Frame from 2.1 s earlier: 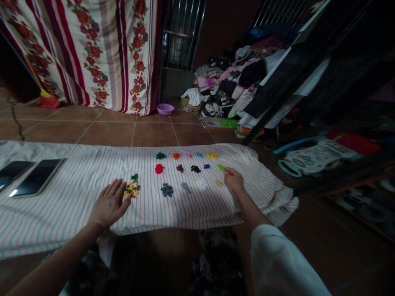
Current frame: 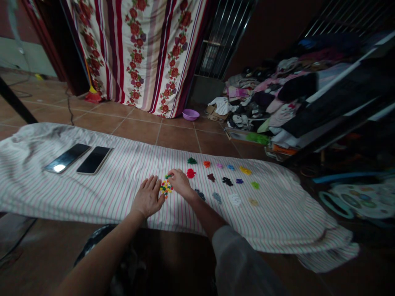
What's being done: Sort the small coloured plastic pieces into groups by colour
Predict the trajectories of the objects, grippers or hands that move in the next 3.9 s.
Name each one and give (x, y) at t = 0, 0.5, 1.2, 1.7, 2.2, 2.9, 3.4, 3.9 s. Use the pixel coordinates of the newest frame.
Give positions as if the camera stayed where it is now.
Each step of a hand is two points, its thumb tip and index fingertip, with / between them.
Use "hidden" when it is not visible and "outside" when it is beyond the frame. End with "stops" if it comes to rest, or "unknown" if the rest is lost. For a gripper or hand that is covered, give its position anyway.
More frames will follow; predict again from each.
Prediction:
small lime green plastic piece: hidden (167, 175) (167, 174) (200, 176) (254, 185) (259, 189) hidden hidden
right hand: (171, 178)/(168, 176) (166, 176)/(165, 176) (167, 177)/(167, 177) (200, 180)/(198, 178) (256, 186)/(253, 185) (263, 191)/(260, 189) (267, 193)/(262, 190) unknown

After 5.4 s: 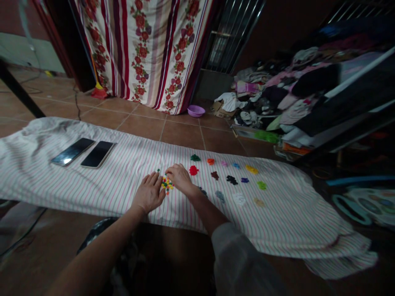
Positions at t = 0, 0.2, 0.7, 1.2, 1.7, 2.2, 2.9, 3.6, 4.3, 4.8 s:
small dark green plastic piece: (159, 170) (159, 170) (158, 169) (176, 164) (204, 159) (199, 159) (198, 159) hidden hidden hidden
right hand: (169, 173)/(166, 174) (167, 173)/(164, 174) (160, 170)/(157, 172) (178, 167)/(174, 164) (204, 162)/(202, 160) (202, 160)/(198, 158) (200, 160)/(196, 157) (173, 171)/(168, 169) stops

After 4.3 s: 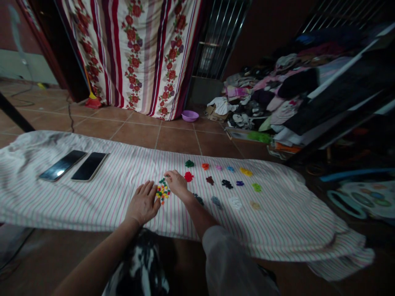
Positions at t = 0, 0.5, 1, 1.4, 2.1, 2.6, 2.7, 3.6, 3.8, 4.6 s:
small dark green plastic piece: (165, 177) (165, 176) (186, 163) (193, 161) hidden hidden hidden hidden hidden hidden
right hand: (167, 178)/(164, 177) (167, 178)/(164, 177) (189, 164)/(185, 162) (196, 163)/(191, 160) (197, 163)/(192, 161) (177, 181)/(170, 181) (173, 185)/(167, 185) (177, 191)/(169, 189) (177, 190)/(168, 188) (166, 181)/(163, 184)

